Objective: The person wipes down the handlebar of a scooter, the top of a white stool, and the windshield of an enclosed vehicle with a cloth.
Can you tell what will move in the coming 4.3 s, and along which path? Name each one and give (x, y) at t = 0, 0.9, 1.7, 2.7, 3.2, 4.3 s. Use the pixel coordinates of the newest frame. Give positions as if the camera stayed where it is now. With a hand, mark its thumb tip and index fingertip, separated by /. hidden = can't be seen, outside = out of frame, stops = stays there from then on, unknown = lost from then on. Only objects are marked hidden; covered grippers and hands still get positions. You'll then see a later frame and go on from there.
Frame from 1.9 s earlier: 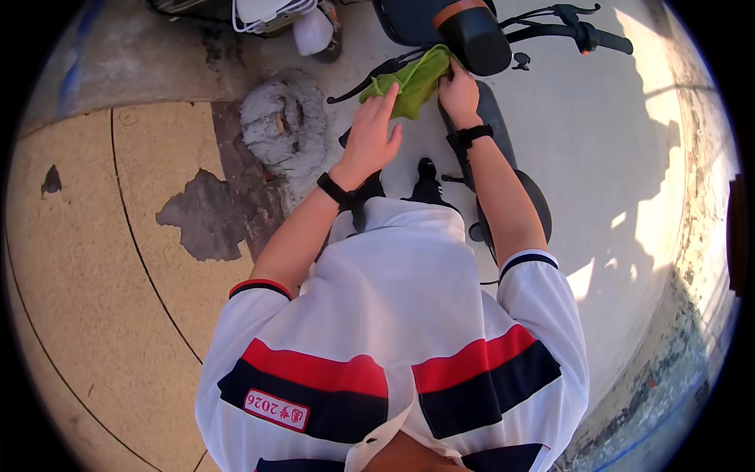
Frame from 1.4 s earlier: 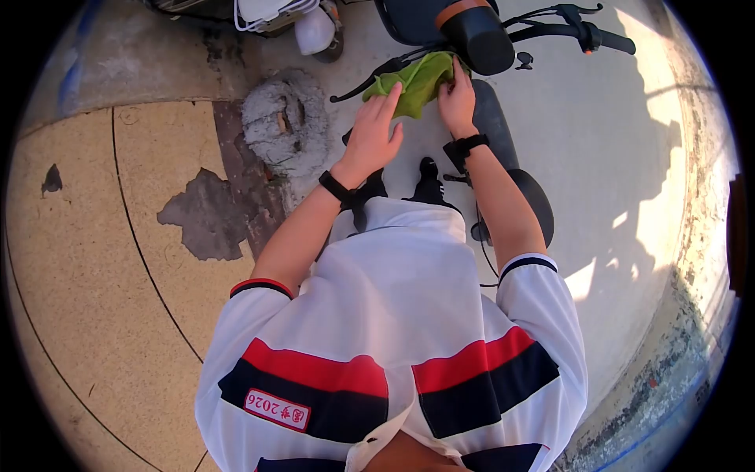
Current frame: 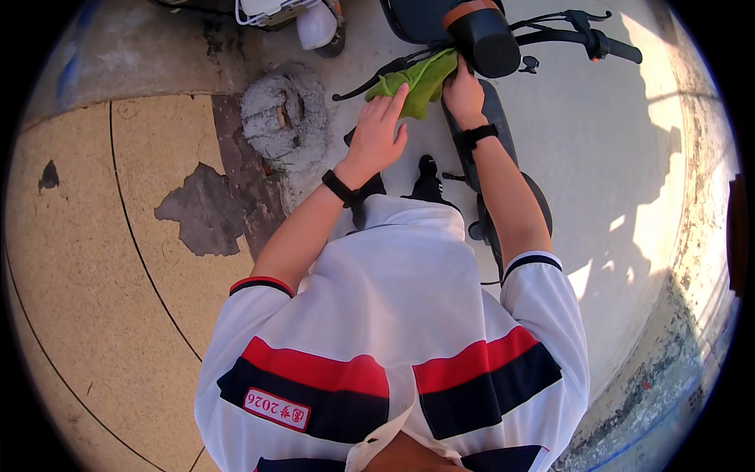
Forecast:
green cloth: (418, 83) (422, 84) (414, 86) (391, 87) (403, 79) (401, 82)
left hand: (403, 127)/(405, 84) (404, 129)/(405, 85) (393, 119)/(387, 91) (349, 88)/(344, 73) (385, 97)/(372, 65) (385, 99)/(371, 69)
right hand: (449, 77)/(458, 51) (437, 86)/(441, 64) (454, 76)/(452, 58) (434, 50)/(438, 42) (441, 45)/(440, 43) (427, 45)/(427, 46)

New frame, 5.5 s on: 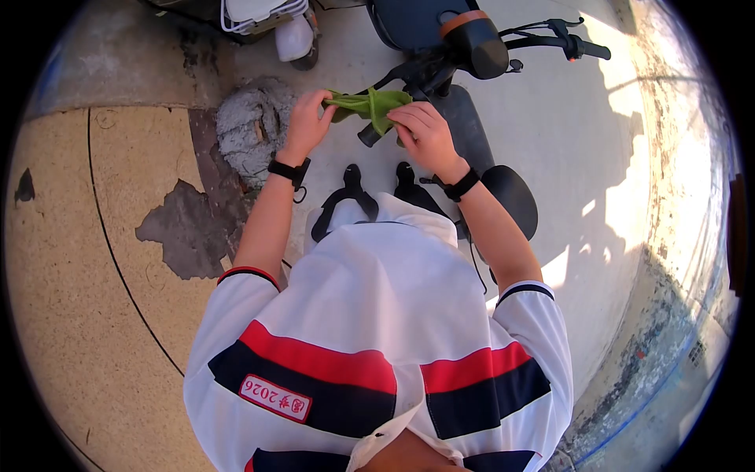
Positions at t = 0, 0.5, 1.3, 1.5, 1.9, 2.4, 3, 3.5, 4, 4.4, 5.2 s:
green cloth: (372, 107) (378, 106) (414, 87) (412, 92) (407, 104) (424, 117) (415, 97) (409, 124) (363, 138) (371, 118) (389, 135)
left hand: (333, 105)/(330, 96) (324, 85)/(320, 74) (402, 101)/(402, 74) (399, 123)/(405, 99) (390, 140)/(399, 129) (398, 132)/(398, 100) (401, 125)/(400, 91) (385, 136)/(383, 108) (336, 141)/(336, 128) (342, 94)/(342, 68) (377, 118)/(387, 98)
right hand: (399, 125)/(392, 115) (421, 111)/(426, 105) (424, 88)/(424, 79) (431, 91)/(433, 83) (436, 102)/(438, 95) (450, 105)/(456, 96) (420, 97)/(421, 89) (427, 122)/(432, 113) (378, 138)/(383, 131) (414, 125)/(423, 120) (420, 122)/(427, 113)

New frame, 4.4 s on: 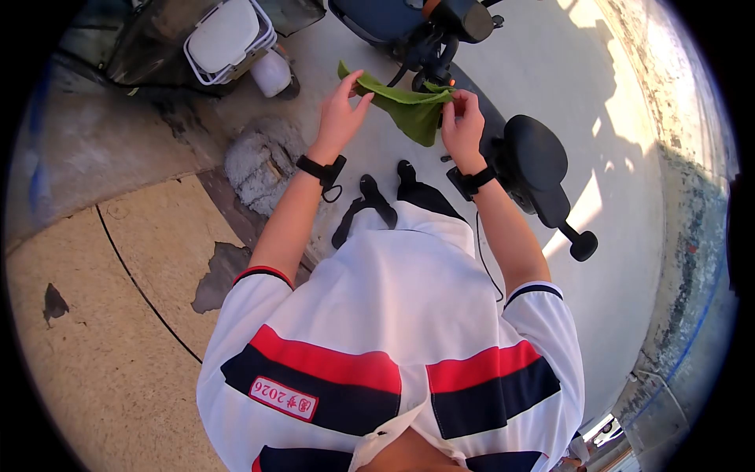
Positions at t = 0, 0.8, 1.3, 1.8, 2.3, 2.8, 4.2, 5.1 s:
green cloth: (407, 107) (426, 119) (450, 136) (465, 140) (472, 141) (464, 142) (484, 119) (476, 139)
left hand: (371, 94)/(361, 70) (406, 107)/(406, 86) (428, 129)/(431, 109) (444, 135)/(446, 122) (455, 135)/(453, 130) (445, 139)/(445, 131) (467, 108)/(479, 89) (465, 122)/(468, 115)
right hand: (447, 101)/(453, 94) (450, 97)/(454, 86) (469, 120)/(478, 107) (477, 142)/(492, 131) (484, 144)/(499, 133) (479, 145)/(495, 138) (509, 123)/(514, 113) (491, 168)/(494, 156)

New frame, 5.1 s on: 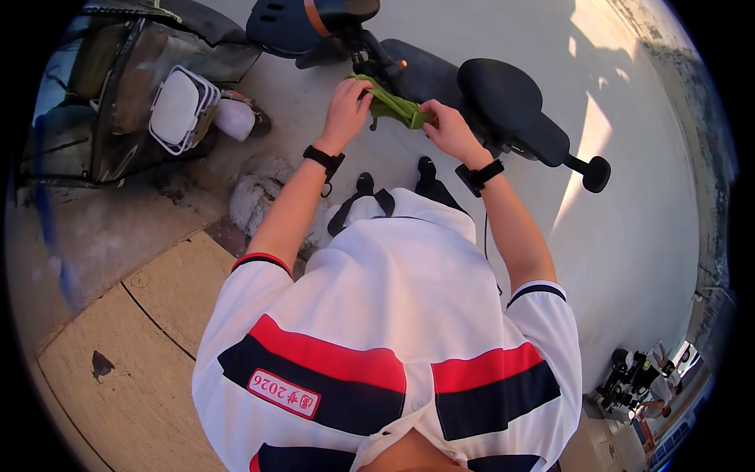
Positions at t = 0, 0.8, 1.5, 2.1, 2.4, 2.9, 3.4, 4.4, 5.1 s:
green cloth: (392, 105) (379, 128) (386, 118) (401, 135) (355, 162) (258, 216) (211, 178) (182, 126) (187, 114)
left hand: (370, 94)/(369, 86) (349, 134)/(349, 136) (356, 135)/(353, 135) (359, 139)/(355, 139) (319, 163)/(314, 162) (229, 228)/(226, 228) (188, 200)/(186, 200) (168, 152)/(168, 153) (194, 124)/(180, 121)
right hand: (425, 126)/(424, 113) (384, 101)/(403, 84) (394, 102)/(399, 92) (430, 139)/(436, 126) (388, 167)/(386, 151) (292, 190)/(287, 184) (236, 154)/(228, 149) (195, 102)/(197, 99) (199, 81)/(198, 76)

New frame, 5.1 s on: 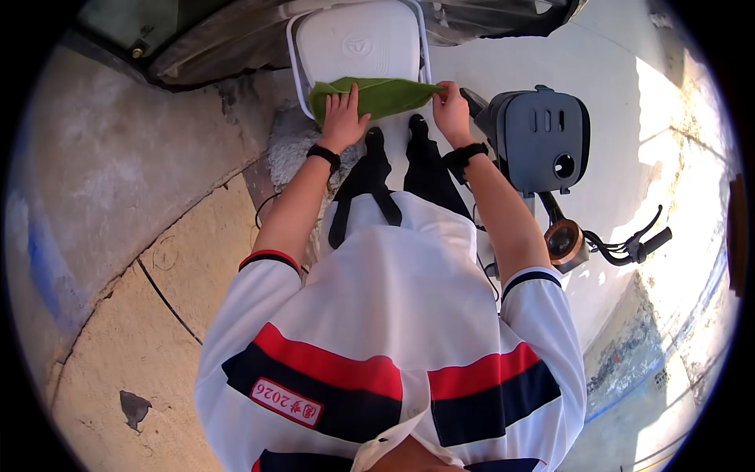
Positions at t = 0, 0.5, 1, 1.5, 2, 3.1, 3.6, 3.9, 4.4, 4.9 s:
green cloth: (375, 97) (371, 98) (351, 101) (368, 95) (362, 95) (368, 83) (339, 87) (334, 77) (365, 63) (373, 85)
left hand: (367, 114)/(352, 82) (354, 122)/(343, 95) (339, 129)/(324, 103) (360, 113)/(353, 85) (350, 114)/(352, 91) (352, 118)/(353, 101) (340, 137)/(329, 129) (334, 119)/(320, 111) (348, 107)/(333, 88) (350, 108)/(343, 90)
right hand: (435, 94)/(439, 85) (401, 94)/(401, 65) (362, 112)/(346, 86) (393, 91)/(396, 63) (374, 102)/(359, 73) (370, 66)/(375, 39) (321, 94)/(302, 75) (323, 69)/(317, 41) (376, 44)/(392, 15) (388, 90)/(407, 64)

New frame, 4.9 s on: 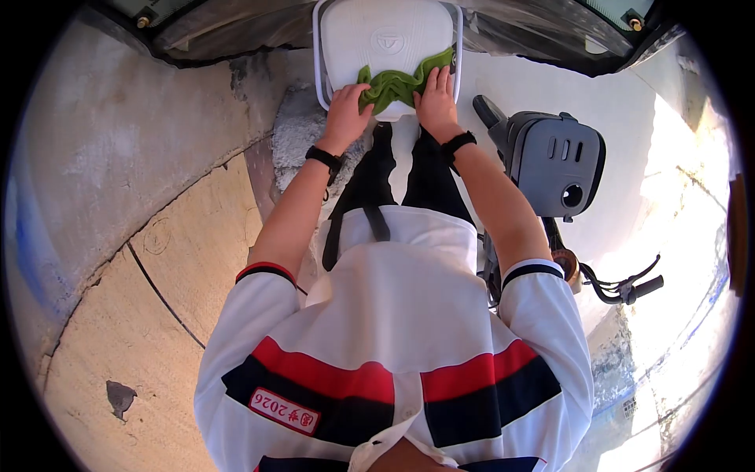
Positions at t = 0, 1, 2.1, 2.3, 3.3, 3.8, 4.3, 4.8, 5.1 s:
green cloth: (399, 85) (417, 93) (410, 73) (407, 89) (363, 104) (364, 82) (370, 52) stops
left hand: (370, 106)/(367, 86) (371, 102)/(364, 92) (380, 103)/(375, 85) (379, 105)/(371, 83) (321, 114)/(310, 100) (333, 91)/(315, 64) (340, 51)/(318, 27) (346, 39)/(320, 15) (340, 54)/(316, 36)
right hand: (413, 93)/(437, 69) (467, 58)/(465, 50) (449, 60)/(461, 40) (447, 96)/(458, 86) (407, 100)/(407, 77) (415, 71)/(416, 60) (403, 57)/(408, 33) (387, 63)/(398, 33) (390, 70)/(398, 40)

